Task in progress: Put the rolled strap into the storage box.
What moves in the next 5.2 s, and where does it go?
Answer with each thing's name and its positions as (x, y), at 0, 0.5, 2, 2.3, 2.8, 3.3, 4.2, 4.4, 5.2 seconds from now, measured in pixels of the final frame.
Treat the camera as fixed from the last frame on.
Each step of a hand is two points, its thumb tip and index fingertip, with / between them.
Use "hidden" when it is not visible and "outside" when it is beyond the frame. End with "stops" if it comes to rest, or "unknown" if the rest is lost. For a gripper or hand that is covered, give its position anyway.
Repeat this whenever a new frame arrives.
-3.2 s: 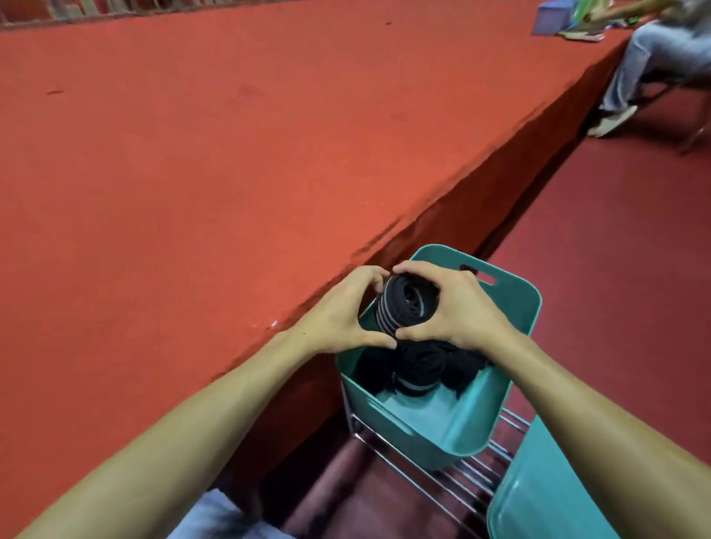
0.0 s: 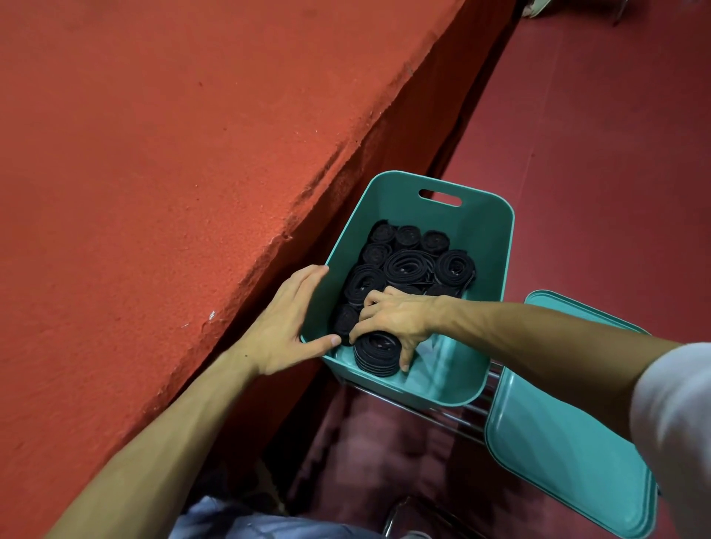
rolled black strap with gray stripes: (379, 349) (379, 345) (396, 345) stops
teal plastic box lid: (572, 417) (572, 417) (572, 417) (572, 417) (577, 405) (591, 388) (644, 389) (701, 364) (697, 316)
left hand: (340, 336)/(326, 265) (341, 335)/(327, 265) (569, 359)/(561, 306) (542, 377)/(532, 329) (559, 376)/(536, 326) (575, 348)/(534, 275) (653, 319)/(582, 239) outside/(595, 205) (640, 319)/(544, 245)
right hand: (404, 374)/(353, 342) (401, 372)/(349, 333) (657, 394)/(663, 358) (636, 404)/(657, 365) (616, 403)/(649, 358) (633, 356)/outside outside outside outside

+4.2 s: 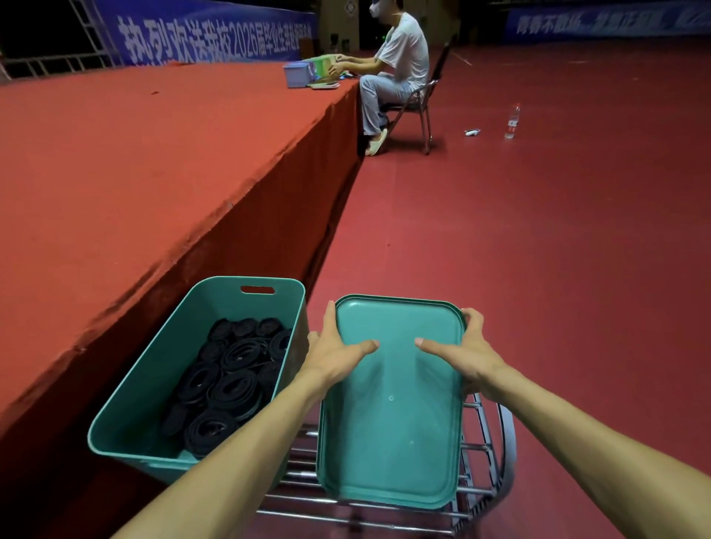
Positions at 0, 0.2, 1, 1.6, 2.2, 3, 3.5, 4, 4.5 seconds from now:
teal plastic box lid: (392, 398) (394, 363) (351, 328) (283, 330) (191, 360) (184, 371) (178, 373) (194, 367) (219, 370)
left hand: (379, 341)/(333, 297) (381, 313)/(319, 272) (322, 340)/(283, 306) (237, 388)/(215, 331) (138, 439)/(115, 366) (124, 463)/(109, 386) (126, 437)/(113, 380) (162, 437)/(157, 357) (216, 348)/(193, 308)
right hand: (409, 339)/(452, 308) (412, 315)/(465, 268) (381, 346)/(431, 339) (299, 397)/(349, 377) (193, 446)/(248, 421) (190, 472)/(230, 451) (199, 454)/(239, 436) (203, 437)/(257, 364) (239, 326)/(278, 282)

